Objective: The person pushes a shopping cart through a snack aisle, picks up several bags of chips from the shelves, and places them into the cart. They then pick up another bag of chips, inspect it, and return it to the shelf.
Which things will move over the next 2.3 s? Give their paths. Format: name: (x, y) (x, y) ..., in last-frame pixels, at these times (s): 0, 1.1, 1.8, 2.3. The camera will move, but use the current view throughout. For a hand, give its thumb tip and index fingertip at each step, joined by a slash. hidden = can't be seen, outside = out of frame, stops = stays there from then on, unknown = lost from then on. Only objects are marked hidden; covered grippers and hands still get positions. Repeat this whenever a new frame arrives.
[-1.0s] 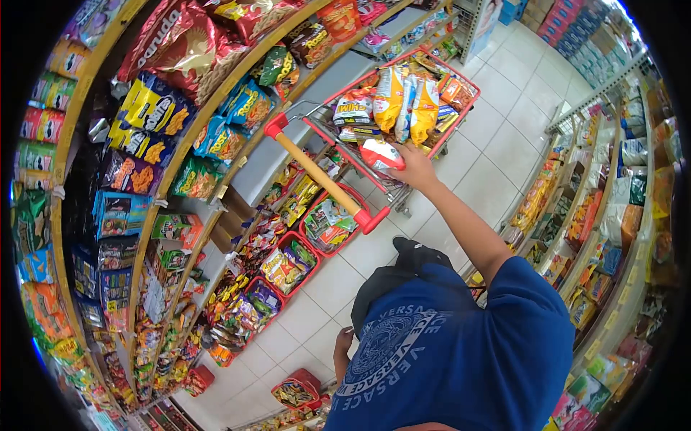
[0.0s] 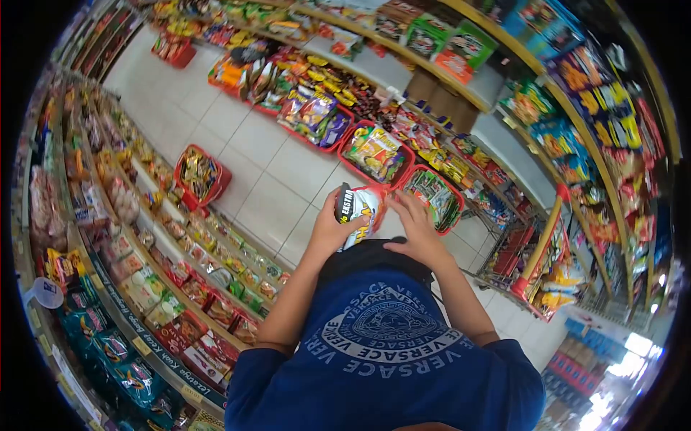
red and white Chimi snack bag: (361, 213) (369, 44) stops
left hand: (368, 217)/(349, 191) (322, 286)/(317, 287) (316, 269)/(314, 272) (317, 269)/(314, 273)
right hand: (390, 249)/(390, 200) (360, 44)/(378, 46) (364, 53)/(389, 50) (364, 51)/(384, 46)

